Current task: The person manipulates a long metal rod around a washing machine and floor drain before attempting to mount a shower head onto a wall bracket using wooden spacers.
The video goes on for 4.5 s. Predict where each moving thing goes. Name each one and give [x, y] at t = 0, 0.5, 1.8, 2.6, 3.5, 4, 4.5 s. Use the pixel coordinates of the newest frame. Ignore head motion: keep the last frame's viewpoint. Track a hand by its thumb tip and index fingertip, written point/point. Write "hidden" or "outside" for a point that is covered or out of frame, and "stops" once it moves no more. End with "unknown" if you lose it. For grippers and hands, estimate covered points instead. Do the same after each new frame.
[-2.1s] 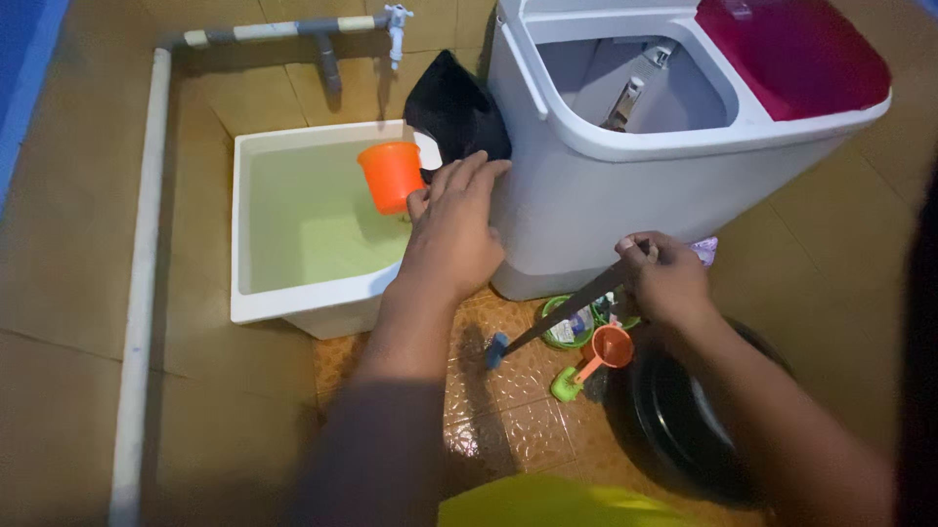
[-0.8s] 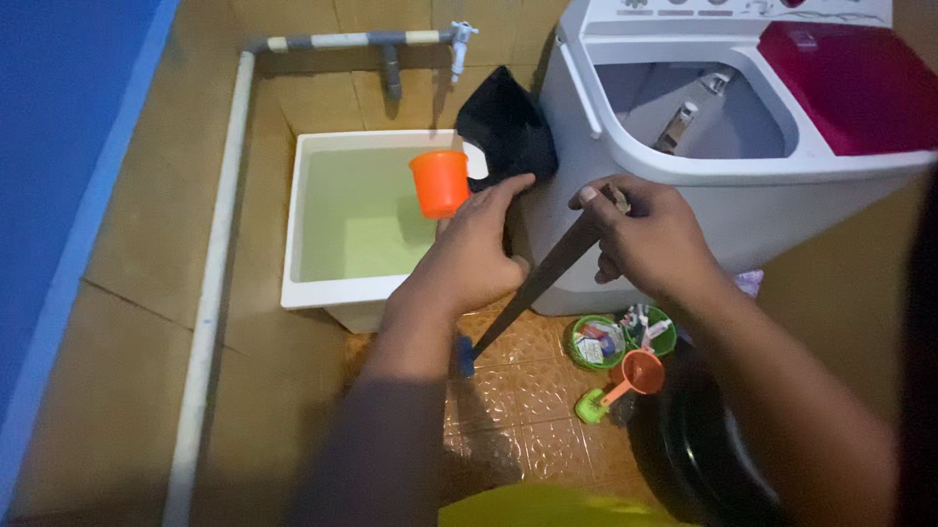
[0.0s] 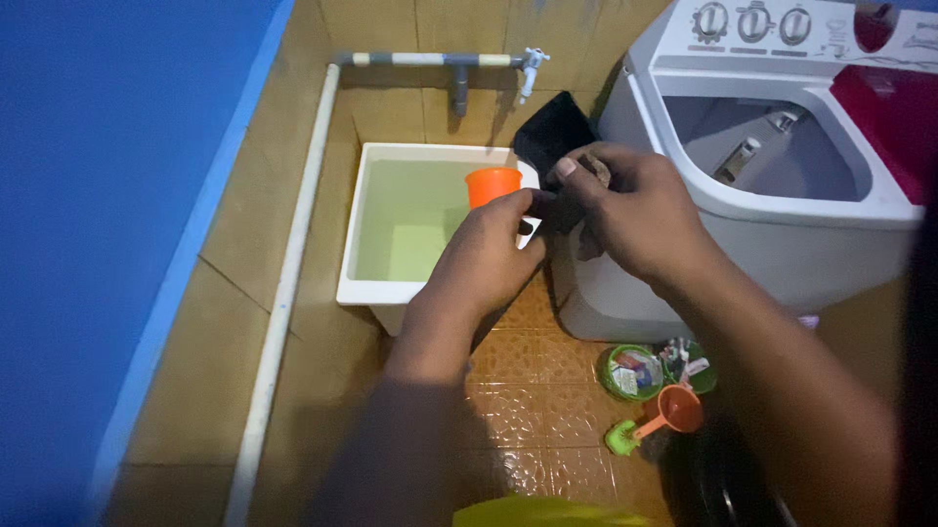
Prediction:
long wooden-handled brush with blue head: [539, 249] [505, 230] [327, 327] [304, 279] [360, 503] outside outside
left hand: [544, 243]/[543, 205] [521, 235]/[506, 215] [332, 249]/[312, 213] [315, 237]/[289, 221] outside outside outside
right hand: [563, 166]/[557, 178] [493, 168]/[503, 181] [301, 278]/[284, 171] outside unknown

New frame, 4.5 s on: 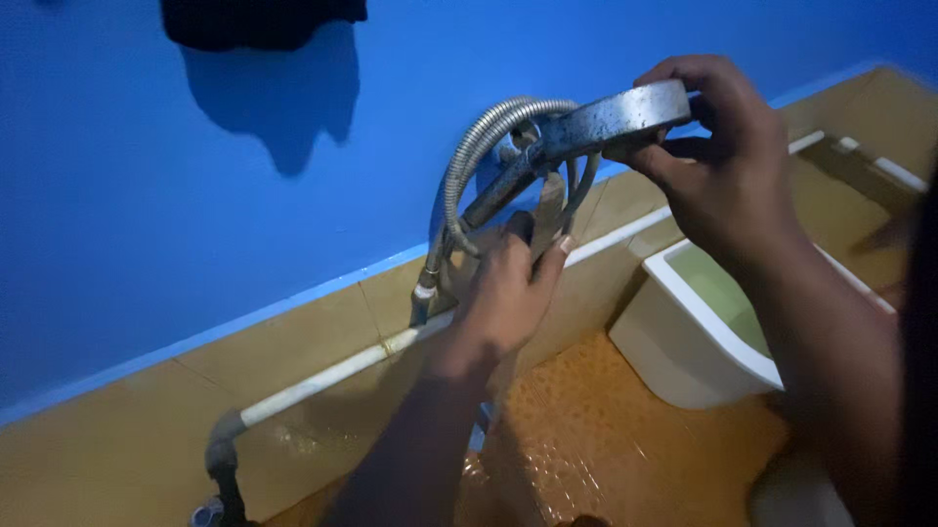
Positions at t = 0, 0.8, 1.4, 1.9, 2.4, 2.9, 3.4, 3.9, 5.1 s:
long wooden-handled brush with blue head: [519, 315] [438, 279] [470, 293] [464, 278] [486, 251] [469, 256] [481, 263] [490, 257] [470, 284]
round metal shower head with hose: [589, 129] [531, 36] outside outside outside outside outside outside outside
left hand: [565, 244]/[542, 231] [484, 171]/[440, 139] [530, 121]/[495, 106] [533, 102]/[494, 91] [563, 49]/[519, 45] [567, 90]/[529, 80] [562, 102]/[518, 86] [552, 112]/[511, 94] [509, 129]/[501, 96]
right hand: [617, 150]/[651, 89] [570, 70]/outside [553, 133]/[553, 69] [521, 180]/[520, 139] [527, 150]/[530, 113] [533, 158]/[539, 120] [532, 152]/[542, 100] [535, 154]/[542, 114] [533, 160]/[543, 109]

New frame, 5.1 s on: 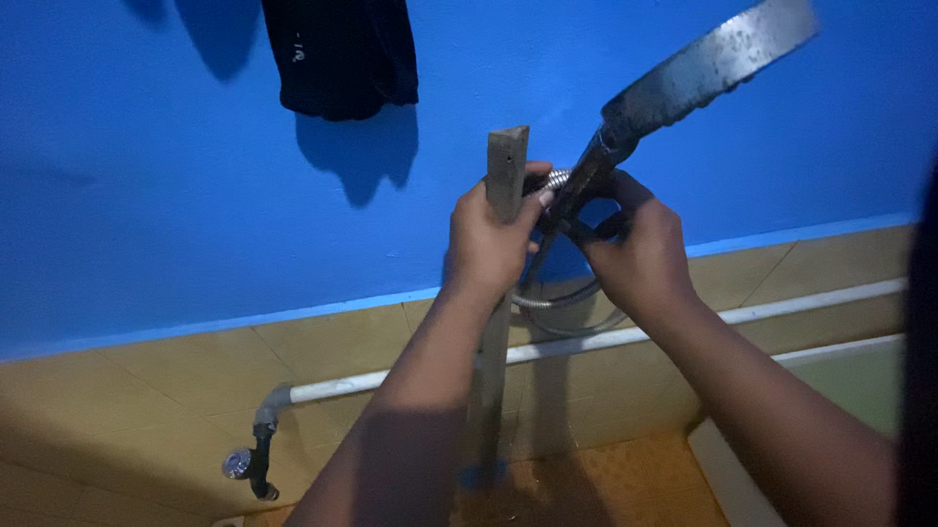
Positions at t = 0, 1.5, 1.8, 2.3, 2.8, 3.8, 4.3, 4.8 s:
long wooden-handled brush with blue head: [495, 319] [497, 340] [498, 350] [505, 357] [502, 360] [503, 349] [504, 341] [510, 337]
round metal shower head with hose: [674, 91] [642, 75] [647, 73] [625, 63] [629, 66] [635, 69] [635, 62] [625, 72]
left hand: [548, 197]/[547, 171] [533, 239]/[515, 232] [539, 261]/[521, 252] [542, 262]/[528, 255] [534, 267]/[517, 268] [547, 242]/[520, 232] [545, 228]/[526, 233] [545, 232]/[526, 234]
right hand: [566, 225]/[580, 185] [555, 199]/[571, 176] [556, 195]/[579, 168] [545, 185]/[566, 167] [547, 192]/[570, 171] [547, 195]/[570, 178] [551, 206]/[570, 175] [553, 213]/[576, 184]

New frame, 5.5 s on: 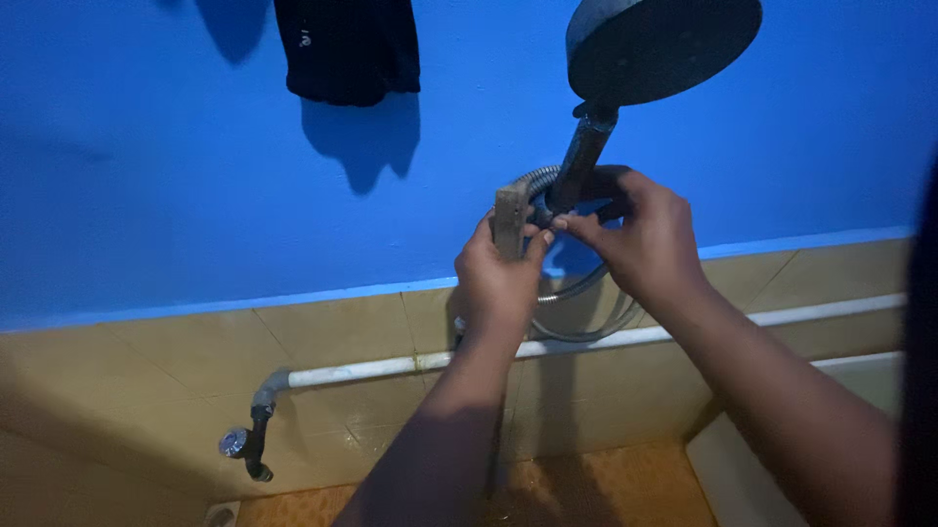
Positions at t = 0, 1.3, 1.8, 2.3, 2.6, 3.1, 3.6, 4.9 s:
long wooden-handled brush with blue head: [506, 340] [509, 381] [562, 463] outside outside outside outside outside
round metal shower head with hose: [642, 62] [553, 131] [553, 131] [553, 131] [553, 131] [553, 131] hidden hidden
left hand: [549, 237]/[525, 214] [577, 326]/[577, 317] [653, 430]/[658, 406] outside outside outside [713, 516]/[798, 524] outside
right hand: [562, 223]/[582, 185] [534, 308]/[569, 286] [645, 392]/[686, 403] outside outside outside outside outside

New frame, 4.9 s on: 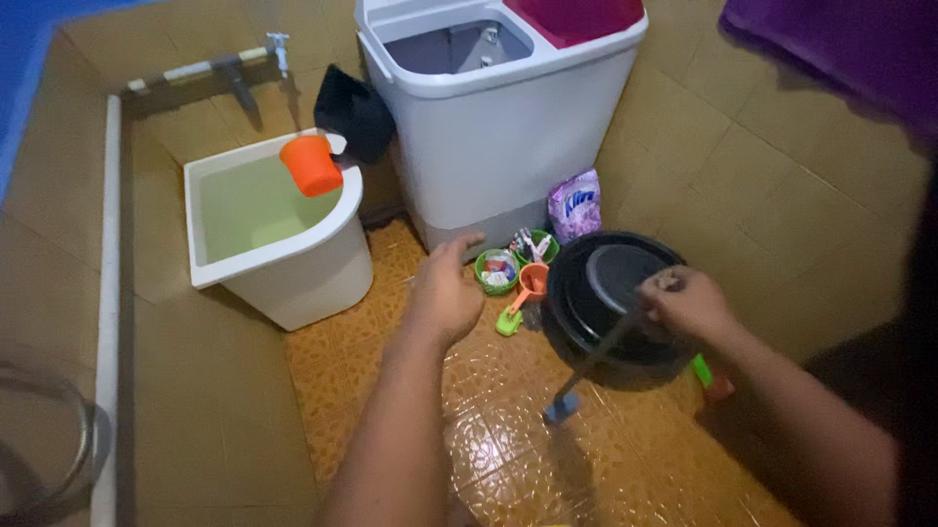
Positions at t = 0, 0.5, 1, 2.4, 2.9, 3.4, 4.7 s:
long wooden-handled brush with blue head: [608, 344] [614, 350] [613, 346] [633, 355] [598, 324] [592, 320] [605, 326]
left hand: [462, 293]/[477, 237] [483, 284]/[496, 234] [506, 241]/[516, 203] [507, 247]/[547, 187] [513, 230]/[541, 181] [514, 219]/[539, 176] [521, 233]/[550, 187]
right hand: [648, 294]/[654, 295] [642, 288]/[650, 295] [676, 268]/[701, 289] [692, 303]/[706, 324] [679, 284]/[697, 306] [687, 297]/[690, 317] [697, 310]/[688, 328]

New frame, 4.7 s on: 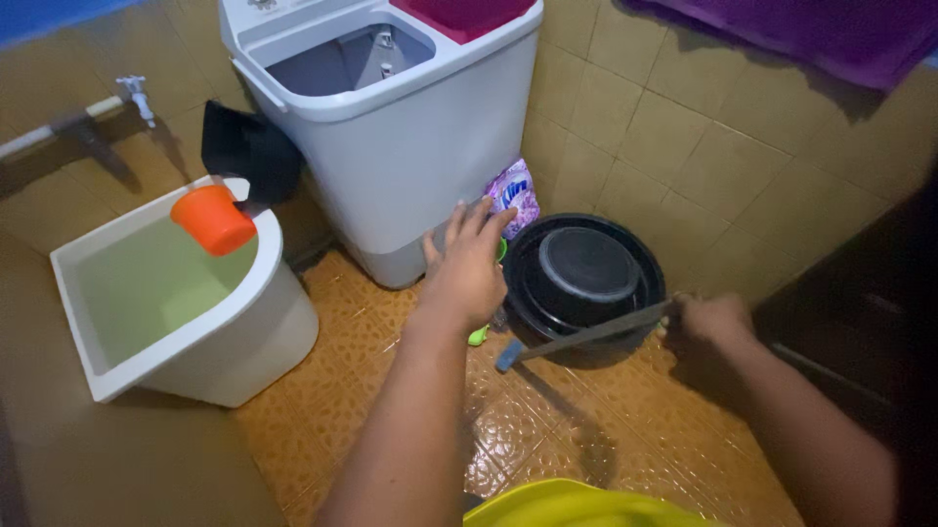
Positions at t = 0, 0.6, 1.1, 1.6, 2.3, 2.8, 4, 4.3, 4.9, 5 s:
long wooden-handled brush with blue head: [594, 334] [622, 356] [655, 357] [579, 310] [604, 311] [651, 346] [626, 331] [657, 339] [652, 352] [637, 344]
left hand: [489, 271]/[509, 213] [493, 271]/[521, 209] [522, 281]/[550, 220] [518, 229]/[549, 170] [546, 217]/[589, 169] [557, 238]/[601, 188] [549, 220]/[596, 159] [562, 220]/[607, 164] [568, 230]/[611, 174] [568, 228]/[611, 172]
right hand: [683, 297]/[677, 317] [693, 305]/[710, 319] [707, 286]/[730, 307] [664, 243]/[661, 262] [665, 261]/[686, 269] [686, 279]/[712, 284] [722, 290]/[725, 291] [731, 285]/[743, 283] [717, 308]/[727, 304] [708, 309]/[715, 303]

